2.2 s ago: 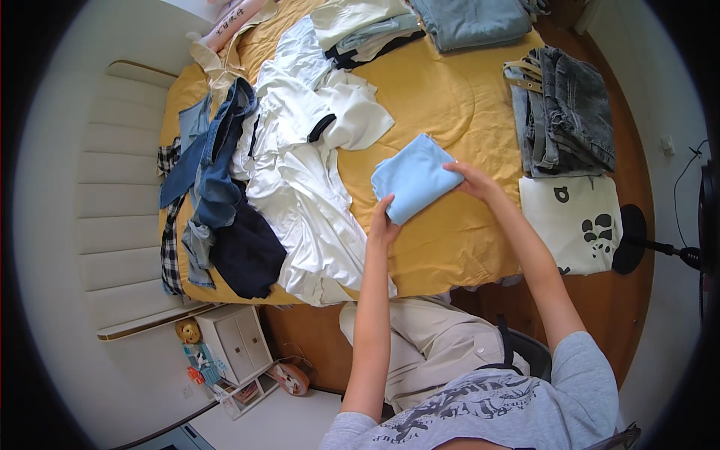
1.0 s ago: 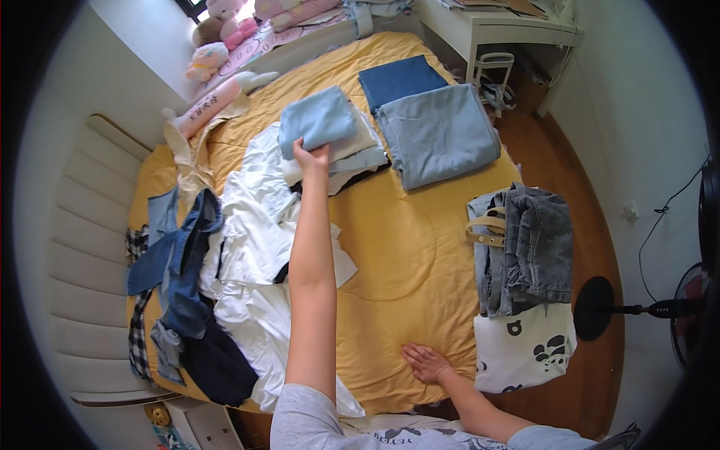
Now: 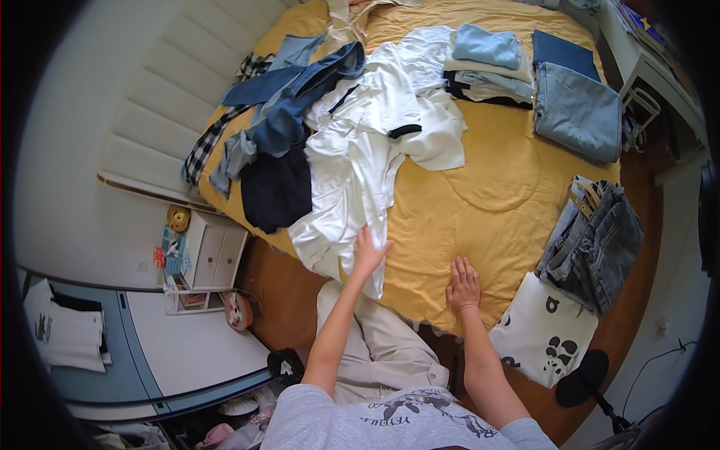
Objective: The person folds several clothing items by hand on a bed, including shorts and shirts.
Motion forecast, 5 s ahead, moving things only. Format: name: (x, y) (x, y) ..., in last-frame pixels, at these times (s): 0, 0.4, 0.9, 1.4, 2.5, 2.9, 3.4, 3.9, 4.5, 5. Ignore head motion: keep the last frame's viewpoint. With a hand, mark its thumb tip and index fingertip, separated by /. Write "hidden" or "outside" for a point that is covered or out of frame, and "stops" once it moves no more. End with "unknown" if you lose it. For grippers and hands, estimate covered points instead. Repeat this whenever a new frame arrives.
white Calvin Klein T-shirt: (358, 191) (358, 214) (398, 310) (336, 355) (307, 361) (193, 358) (205, 396) (219, 387) (218, 366) (316, 374)
left hand: (384, 244)/(365, 226) (396, 270)/(398, 263) (427, 397)/(434, 392) (281, 397)/(298, 392) (292, 334)/(300, 326) (139, 335)/(142, 330) (158, 395)/(162, 399) (160, 360)/(161, 353) (165, 345)/(164, 337) (317, 365)/(321, 371)
right hand: (451, 285)/(455, 262) (457, 279)/(460, 258) (471, 281)/(469, 275) (460, 288)/(460, 278) (352, 289)/(338, 282) (244, 297)/(212, 264) (241, 337)/(202, 314) (263, 325)/(241, 297) (285, 352)/(289, 353) outside

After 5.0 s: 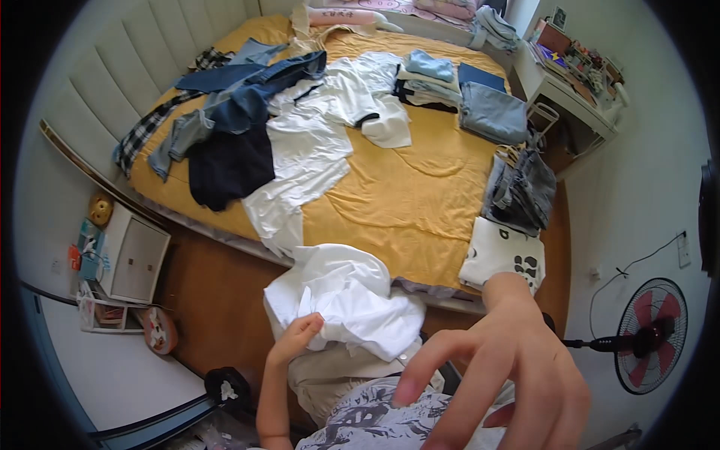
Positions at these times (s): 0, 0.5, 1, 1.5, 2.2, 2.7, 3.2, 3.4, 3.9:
white Calvin Klein T-shirt: (343, 304) (339, 307) (325, 293) (322, 295) (325, 296) (324, 300) (327, 292) (336, 298) (336, 303)
left hand: (319, 319)/(319, 332) (318, 335)/(318, 340) (332, 333)/(322, 330) (333, 326)/(319, 327) (333, 327)/(321, 328) (315, 321)/(303, 322) (355, 321)/(346, 327) (362, 330)/(358, 344) (365, 345)/(357, 348)
right hand: outside (484, 406)/(481, 430) (354, 351)/(346, 333) (361, 329)/(361, 321) (394, 303)/(383, 294) (399, 313)/(385, 314) (393, 305)/(380, 311) (404, 313)/(392, 320) (406, 323)/(393, 327)

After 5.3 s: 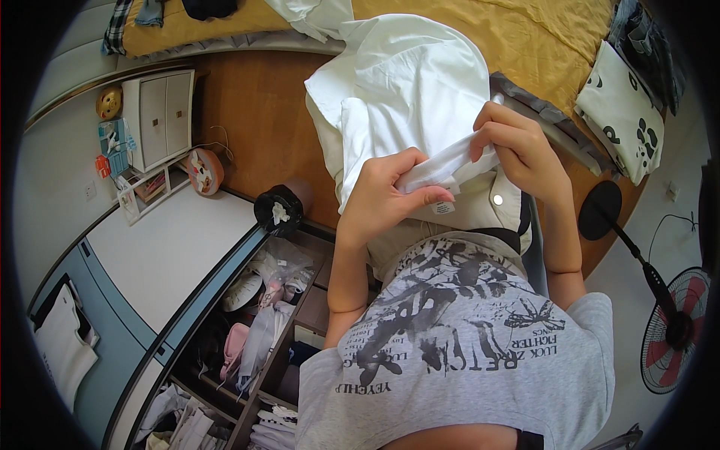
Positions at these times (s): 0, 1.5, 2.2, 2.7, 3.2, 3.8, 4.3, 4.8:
white Calvin Klein T-shirt: (407, 96) outside hidden outside outside (456, 2) (463, 11) (467, 13)
left hand: (451, 200)/(429, 180) (208, 22)/(198, 21) unknown

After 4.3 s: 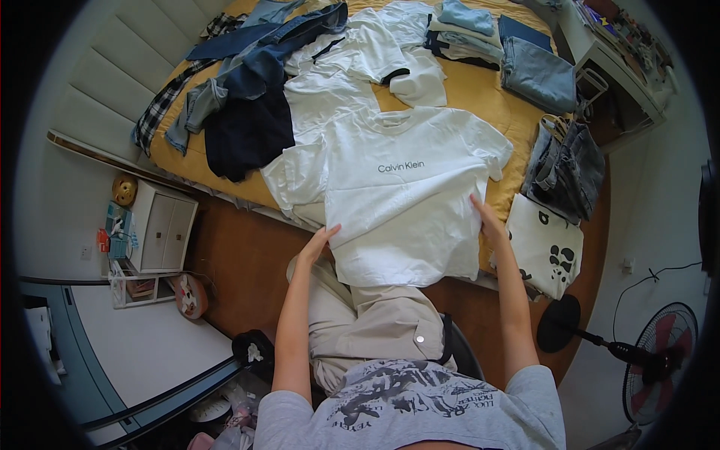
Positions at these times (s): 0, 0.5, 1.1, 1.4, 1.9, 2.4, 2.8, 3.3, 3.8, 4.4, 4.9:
white Calvin Klein T-shirt: (403, 200) (403, 205) (404, 216) (404, 222) (405, 226) (411, 234) (412, 259) (389, 237) (385, 253) (377, 35) (419, 99)
left hand: (337, 225)/(341, 226) (320, 246)/(326, 246) (318, 286)/(313, 282) (308, 298)/(311, 297) (301, 291)/(305, 290) (319, 317)/(320, 317) (254, 309)/(259, 309) (410, 372)/(419, 368) (400, 377)/(419, 363) (318, 335)/(320, 321) (300, 287)/(297, 279)
right hand: (470, 199)/(465, 201) (490, 274)/(485, 267) (506, 289)/(504, 283) (523, 288)/(520, 281) (513, 279)/(506, 278) (518, 313)/(510, 311) (577, 289)/(578, 282) (406, 364)/(387, 341) (426, 351)/(406, 346) outside (484, 184)/(483, 180)

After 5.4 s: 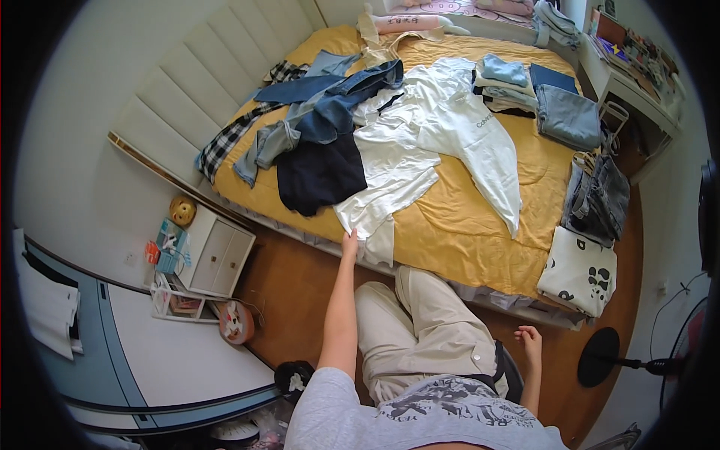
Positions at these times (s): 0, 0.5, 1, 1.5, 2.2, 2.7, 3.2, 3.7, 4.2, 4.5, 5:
plain white T-shirt: (388, 180) (389, 264) (388, 294) (315, 137) (429, 45) (494, 85) (408, 280) (423, 282) (415, 286) (421, 303) (425, 311)
left hand: (355, 227)/(355, 230) (390, 341)/(391, 342) (370, 367)/(351, 331) (135, 163)/(134, 153) (108, 18)/(111, 29) outside (300, 228)/(296, 217) (354, 294)/(364, 294) (345, 296)/(346, 287) (352, 348)/(358, 343) (344, 342)/(339, 340)
right hand: (522, 329)/(518, 326) (440, 294)/(439, 269) (446, 286)/(444, 269) outside unknown

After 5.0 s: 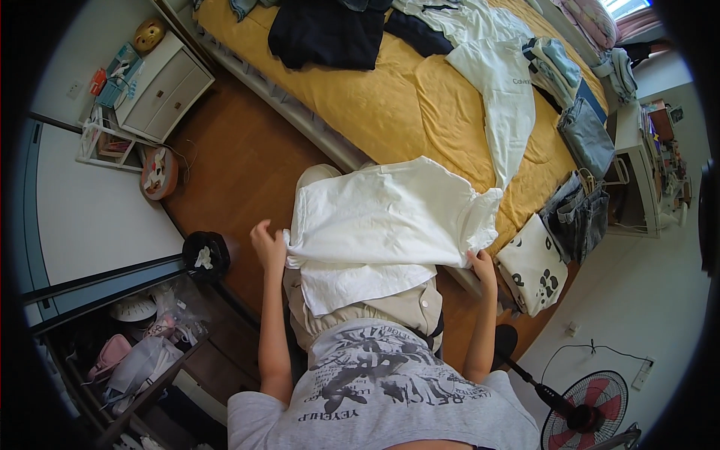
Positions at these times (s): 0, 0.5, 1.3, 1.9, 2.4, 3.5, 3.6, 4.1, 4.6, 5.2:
plain white T-shirt: (382, 225) (391, 230) (390, 231) (391, 231) (384, 231) (469, 91) (496, 57) (496, 95) (492, 101) (433, 267)
left hand: (273, 229)/(267, 224) (382, 184)/(379, 171) (378, 194)/(384, 188) (377, 194)/(383, 183) (325, 219)/(327, 214) outside outside outside (282, 10)/(280, 9) (196, 148)/(193, 144)
right hand: (467, 252)/(466, 252) (473, 257)/(468, 253) (470, 258)/(467, 252) (469, 258)/(466, 252) (464, 265)/(461, 261) (623, 132)/(616, 125) (644, 136)/(636, 121) (633, 154)/(628, 144) (631, 165)/(630, 163) (598, 256)/(596, 252)

